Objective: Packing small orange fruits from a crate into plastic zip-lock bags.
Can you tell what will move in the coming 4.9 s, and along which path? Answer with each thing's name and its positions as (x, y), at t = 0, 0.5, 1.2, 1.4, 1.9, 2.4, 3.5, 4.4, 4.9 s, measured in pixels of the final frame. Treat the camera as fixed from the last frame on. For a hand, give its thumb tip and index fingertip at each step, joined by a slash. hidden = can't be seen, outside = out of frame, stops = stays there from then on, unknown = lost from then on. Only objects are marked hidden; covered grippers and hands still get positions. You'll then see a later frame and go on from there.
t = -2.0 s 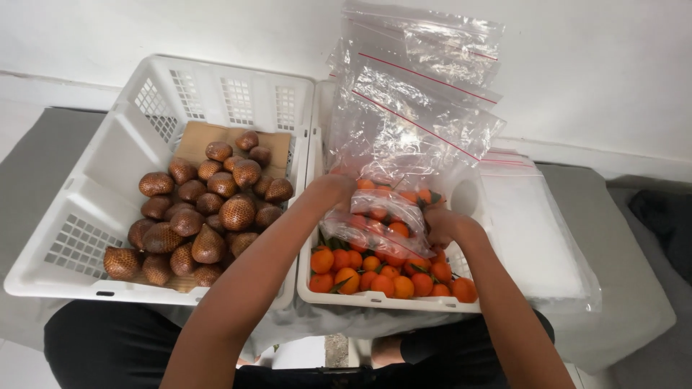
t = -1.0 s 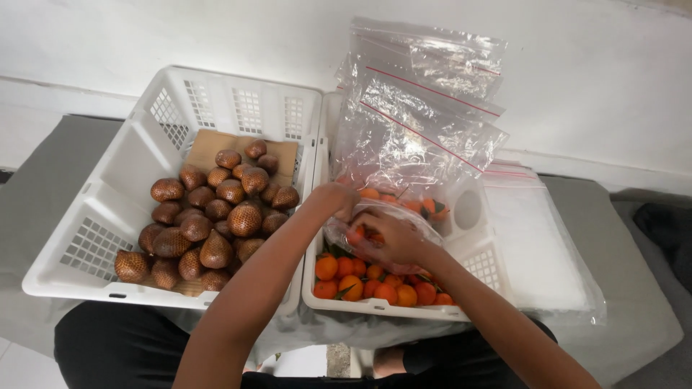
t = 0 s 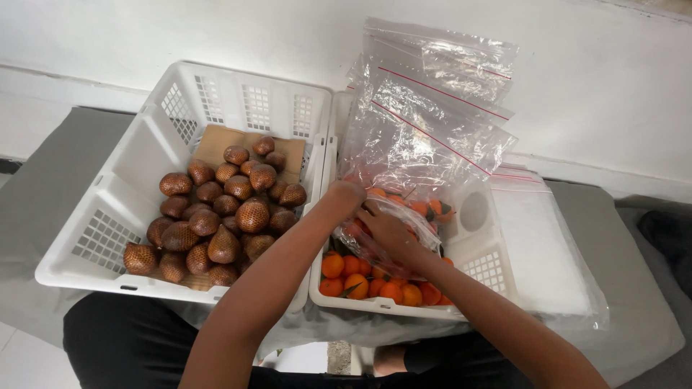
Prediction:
clear zip-lock bag with red seal: (387, 232) (386, 233) (383, 232) (385, 225) (385, 217) (385, 233) stops
small orange fruit: hidden hidden hidden hidden (370, 245) (367, 220) hidden hidden hidden
left hand: (355, 201)/(357, 201) (354, 206)/(355, 204) (352, 192)/(357, 193) (356, 192)/(359, 195) (356, 185)/(358, 191) (355, 205)/(355, 204) (353, 206)/(358, 197) (355, 198)/(356, 194) (353, 200)/(356, 195)
right hand: (361, 235)/(348, 205) (367, 234)/(351, 214) (361, 233)/(362, 232) (362, 262)/(356, 259) (374, 259)/(358, 236) (364, 234)/(357, 217) (354, 239)/(349, 215) (360, 245)/(352, 222) (366, 247)/(354, 221)

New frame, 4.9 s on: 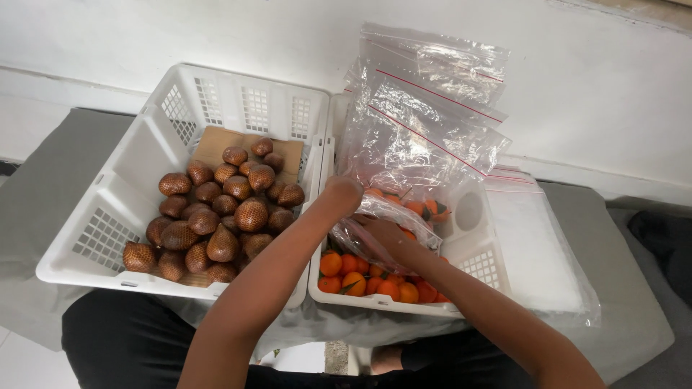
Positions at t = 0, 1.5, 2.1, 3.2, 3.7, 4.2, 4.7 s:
clear zip-lock bag with red seal: (385, 229) (380, 215) (388, 190) (390, 184) (405, 175) (422, 161) (425, 165)
left hand: (350, 200)/(353, 195) (349, 187)/(355, 174) (361, 125)/(364, 117) (347, 116)/(347, 114) (351, 103)/(349, 96) (361, 70)/(358, 71) (381, 77)/(373, 84)
right hand: (363, 247)/(351, 221) (386, 210)/(388, 194) (442, 170)/(461, 158) (454, 173)/(453, 162) (514, 145)/(521, 139) (571, 126)/(574, 127) (572, 116)/(573, 127)

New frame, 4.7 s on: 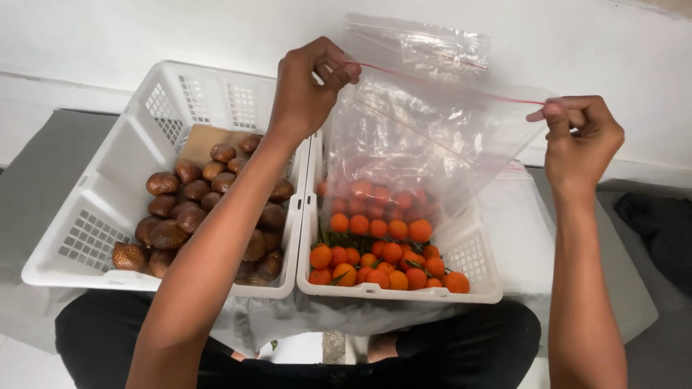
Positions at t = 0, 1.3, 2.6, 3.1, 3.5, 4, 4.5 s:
clear zip-lock bag with red seal: (411, 157) (398, 189) (387, 192) stops
left hand: (363, 71)/(356, 79) (386, 150)/(388, 143) (376, 152)/(377, 151) (366, 141)/(367, 140) (373, 156)/(375, 148) (374, 157)/(377, 150) (370, 154)/(373, 146)
right hand: (553, 105)/(554, 116) (390, 146)/(394, 140) (378, 157)/(383, 153) (386, 152)/(389, 150) stops

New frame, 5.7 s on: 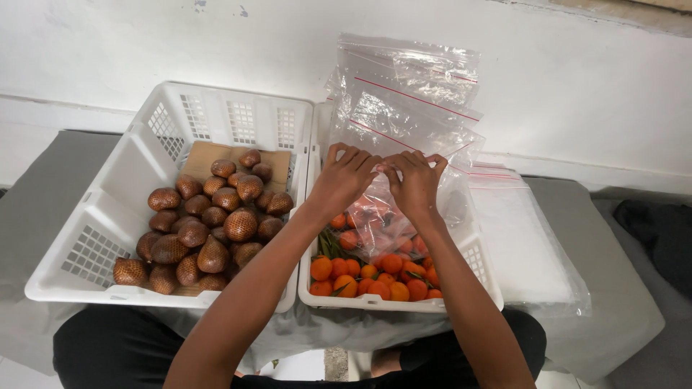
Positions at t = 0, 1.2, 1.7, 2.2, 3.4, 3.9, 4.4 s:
left hand: (375, 169)/(377, 161) (362, 165)/(363, 165) (362, 165)/(361, 163) (365, 170)/(366, 167) (370, 175)/(372, 167) (370, 172)/(372, 167) (366, 168)/(367, 163)

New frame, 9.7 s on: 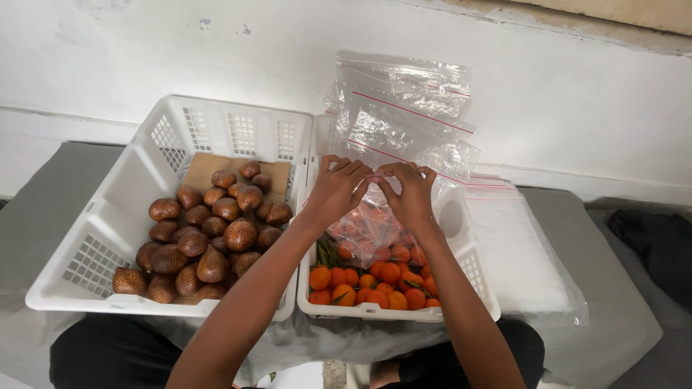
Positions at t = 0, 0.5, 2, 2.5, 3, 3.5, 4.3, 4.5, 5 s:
right hand: (373, 179)/(377, 174) (381, 173)/(384, 170) (383, 172)/(381, 171) (387, 174)/(388, 166) (394, 175)/(392, 175) (376, 180)/(374, 175) (381, 177)/(380, 177) (392, 174)/(392, 175) (377, 179)/(378, 176)

